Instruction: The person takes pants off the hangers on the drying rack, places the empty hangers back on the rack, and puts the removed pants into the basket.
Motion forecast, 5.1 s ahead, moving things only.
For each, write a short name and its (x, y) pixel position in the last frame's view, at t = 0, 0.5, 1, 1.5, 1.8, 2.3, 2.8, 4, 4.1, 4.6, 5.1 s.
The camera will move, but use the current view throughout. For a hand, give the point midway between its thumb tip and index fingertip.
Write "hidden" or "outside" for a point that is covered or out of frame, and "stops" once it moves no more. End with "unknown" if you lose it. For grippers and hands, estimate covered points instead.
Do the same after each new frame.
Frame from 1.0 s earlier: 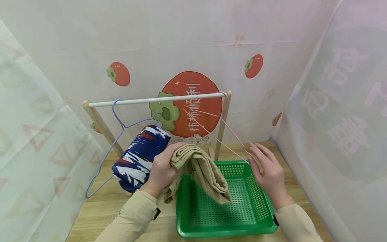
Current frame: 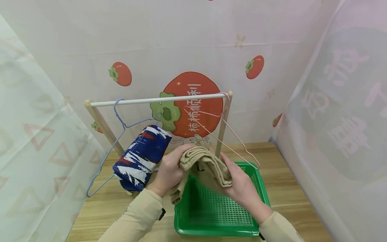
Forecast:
khaki pants: (203, 168) (210, 168) (217, 162) (219, 151) (220, 143) (217, 146) (215, 166) (220, 192) (221, 193) (220, 197) (220, 199)
left hand: (191, 152) (196, 156) (197, 149) (199, 137) (200, 130) (197, 133) (197, 157) (196, 202) (194, 204) (195, 214) (200, 221)
right hand: (217, 170) (234, 159) (242, 150) (246, 139) (250, 134) (243, 138) (238, 160) (239, 206) (239, 209) (237, 223) (242, 228)

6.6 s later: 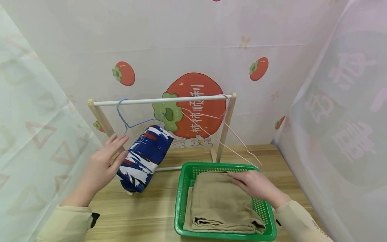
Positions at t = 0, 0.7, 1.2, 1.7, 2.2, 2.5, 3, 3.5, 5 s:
blue, white and red patterned shorts: (145, 158) (145, 158) (145, 158) (147, 158) (148, 157) (150, 159) (151, 159) (154, 158) (157, 166)
blue wire hanger: (128, 134) (126, 145) (127, 144) (130, 143) (131, 143) (134, 143) (135, 143) (137, 141) (142, 146)
left hand: (125, 146) (108, 160) (110, 165) (110, 167) (110, 169) (109, 171) (108, 170) (109, 167) (109, 174)
right hand: (227, 179) (243, 129) (241, 104) (232, 95) stops

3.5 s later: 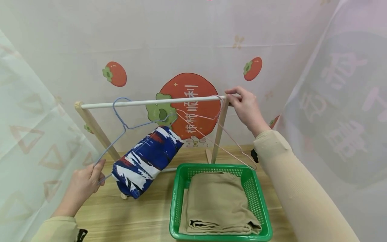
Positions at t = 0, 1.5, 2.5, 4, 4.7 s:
blue, white and red patterned shorts: (147, 161) (150, 169) (153, 169) (164, 166) (166, 171)
blue wire hanger: (127, 145) (132, 150) (135, 149) (143, 144) (147, 148)
left hand: (100, 172) (100, 179) (104, 180) (113, 182) (114, 184)
right hand: (223, 95) (224, 95) (182, 147) (156, 181) (152, 175)

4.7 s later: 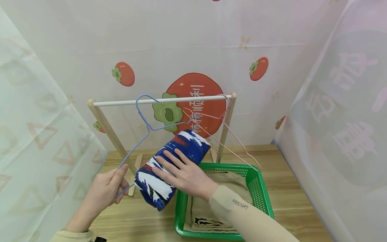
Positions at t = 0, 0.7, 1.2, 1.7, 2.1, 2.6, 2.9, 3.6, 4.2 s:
blue, white and red patterned shorts: (172, 168) (177, 166) (179, 165) (178, 165) (178, 166) (181, 167) (183, 179) (187, 179) (192, 175)
blue wire hanger: (154, 145) (159, 146) (160, 147) (162, 146) (158, 146) (151, 148) (143, 144) (144, 137) (148, 139)
left hand: (122, 179) (124, 178) (125, 179) (128, 183) (124, 182) (116, 179) (109, 177) (115, 169) (125, 173)
right hand: (158, 172) (168, 163) (171, 159) (172, 158) (174, 160) (179, 166) (180, 167) (186, 163) (190, 163)

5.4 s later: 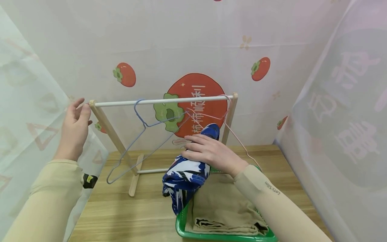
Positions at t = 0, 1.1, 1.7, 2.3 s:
blue, white and red patterned shorts: (190, 169) (199, 180) (211, 187) (221, 193)
left hand: (80, 102) (94, 101) stops
right hand: (186, 156) (201, 174) (220, 182) (234, 193)

